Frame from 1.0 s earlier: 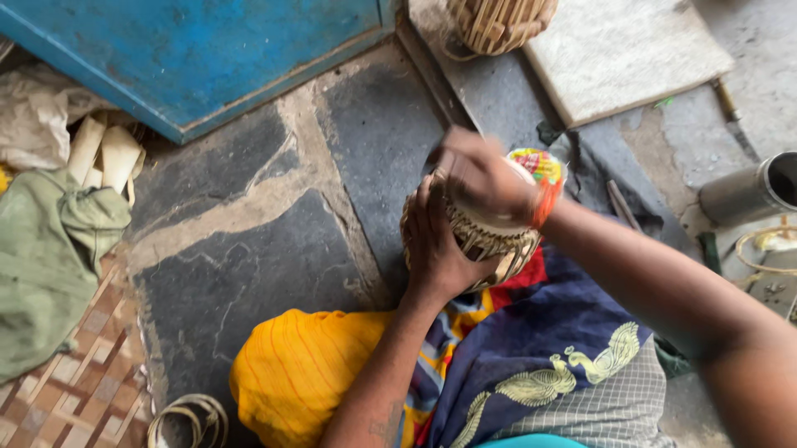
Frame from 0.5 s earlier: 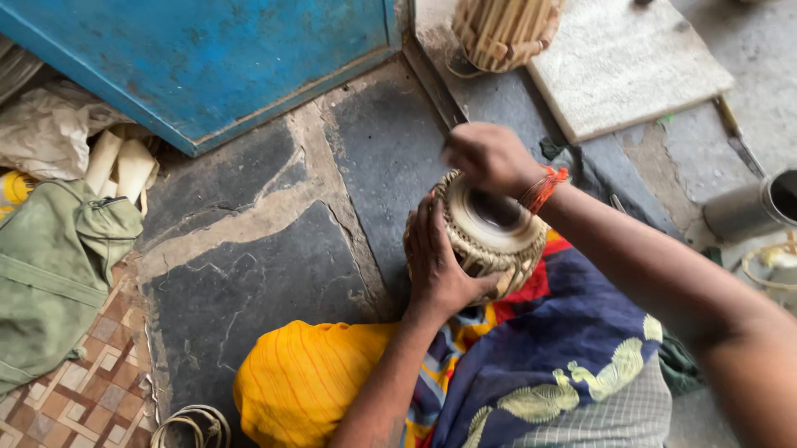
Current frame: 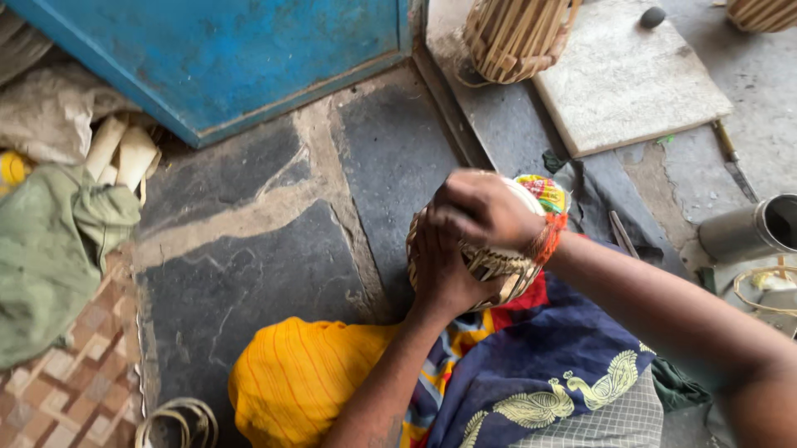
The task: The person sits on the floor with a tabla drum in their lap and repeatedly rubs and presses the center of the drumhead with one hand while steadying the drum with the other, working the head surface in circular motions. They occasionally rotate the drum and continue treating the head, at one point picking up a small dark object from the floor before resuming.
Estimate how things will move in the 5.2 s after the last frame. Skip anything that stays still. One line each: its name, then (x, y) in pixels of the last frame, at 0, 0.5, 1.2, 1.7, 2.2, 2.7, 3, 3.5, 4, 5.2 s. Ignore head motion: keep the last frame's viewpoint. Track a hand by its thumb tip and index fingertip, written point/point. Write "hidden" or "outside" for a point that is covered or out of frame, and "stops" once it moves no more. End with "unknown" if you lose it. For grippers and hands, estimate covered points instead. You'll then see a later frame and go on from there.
small tabla drum with black-centered head: (477, 245) (481, 240) (482, 240) (480, 244) (485, 241) (483, 241) (484, 243) (485, 244) (486, 249) (454, 265)
small dark rubbing tool: hidden (467, 130) (463, 135) (479, 142) (493, 148) (468, 209) (460, 193) (458, 142) hidden hidden
left hand: (509, 272)/(445, 203) (507, 274)/(445, 201) (506, 276)/(444, 203) (510, 274)/(445, 206) (510, 276)/(445, 203) (509, 275)/(446, 204) (512, 279)/(446, 206) (515, 279)/(449, 206) (514, 284)/(457, 211) (467, 315)/(407, 253)
right hand: (453, 188)/(458, 182) (462, 161)/(455, 160) (458, 164)/(447, 162) (456, 189)/(454, 189) (493, 170)/(488, 166) (490, 207)/(486, 195) (473, 203)/(460, 187) (460, 162)/(453, 156) (453, 206)/(448, 185) (419, 263)/(419, 242)

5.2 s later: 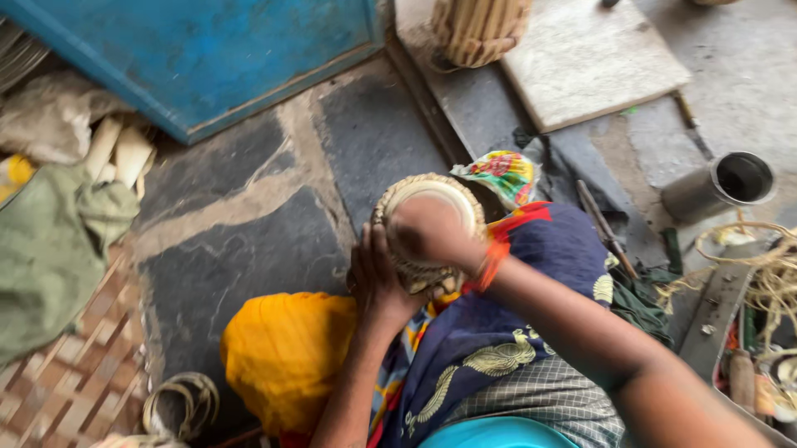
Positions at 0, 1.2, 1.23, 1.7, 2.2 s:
small tabla drum with black-centered head: (426, 236) (390, 230) stops
left hand: (442, 284)/(380, 227) (392, 177)/(385, 169) (388, 175)/(384, 169) (395, 176)/(391, 177) (419, 199)/(412, 195)
right hand: (394, 237)/(393, 217) (398, 279)/(429, 197) (397, 279)/(428, 197) (393, 277)/(425, 194) (400, 280)/(430, 197)

